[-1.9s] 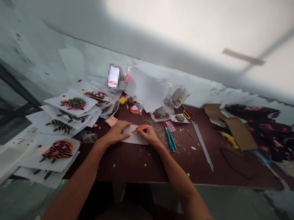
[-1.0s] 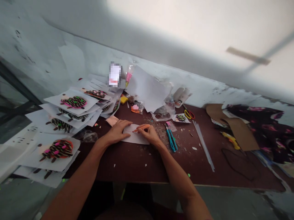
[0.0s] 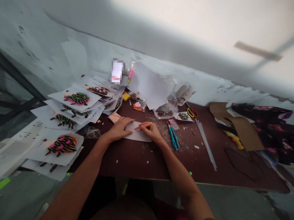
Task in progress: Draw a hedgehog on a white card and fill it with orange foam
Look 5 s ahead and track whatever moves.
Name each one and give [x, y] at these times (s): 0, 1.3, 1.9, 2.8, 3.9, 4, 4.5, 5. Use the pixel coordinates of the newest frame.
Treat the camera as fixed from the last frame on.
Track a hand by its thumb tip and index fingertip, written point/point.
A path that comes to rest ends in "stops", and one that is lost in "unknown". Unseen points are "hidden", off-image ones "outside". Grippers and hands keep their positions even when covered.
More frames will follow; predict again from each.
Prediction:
orange pen: [145, 125] [146, 124] [147, 124] [152, 124] [155, 125] stops
right hand: [140, 126]/[138, 130] [142, 124]/[140, 129] [143, 124]/[141, 128] [147, 125]/[143, 127] [150, 126]/[148, 129] [151, 126]/[148, 128] [151, 126]/[149, 128] [151, 128]/[149, 131]

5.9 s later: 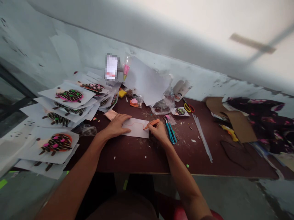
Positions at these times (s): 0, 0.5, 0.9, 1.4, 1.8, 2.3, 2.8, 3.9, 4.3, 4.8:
orange pen: [153, 123] [153, 124] [153, 123] [153, 123] [153, 123] [152, 123] [152, 124] [150, 123] [150, 119] [138, 124]
left hand: [129, 129]/[132, 118] [129, 129]/[132, 118] [129, 129]/[132, 118] [129, 129]/[132, 118] [129, 129]/[132, 118] [129, 130]/[132, 118] [129, 129]/[132, 118] [124, 120]/[130, 116] [125, 117]/[129, 114] [124, 123]/[127, 118]
right hand: [149, 125]/[146, 127] [149, 125]/[146, 127] [148, 125]/[146, 127] [148, 125]/[147, 128] [148, 122]/[147, 125] [147, 124]/[146, 127] [147, 126]/[145, 129] [149, 122]/[145, 118] [151, 118]/[145, 115] [134, 124]/[132, 124]

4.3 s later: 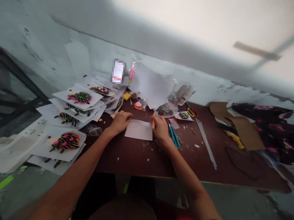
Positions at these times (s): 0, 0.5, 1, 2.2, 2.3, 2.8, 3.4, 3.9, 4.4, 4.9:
orange pen: [153, 122] [142, 126] [138, 128] [139, 129] [139, 129] [138, 128] [137, 129] stops
left hand: [129, 119]/[133, 117] [127, 125]/[131, 120] [127, 129]/[132, 120] stops
right hand: [154, 121]/[148, 118] [137, 126]/[136, 127] [134, 128]/[131, 127] [135, 128]/[132, 128] [136, 128]/[133, 128] [133, 128]/[130, 127] stops

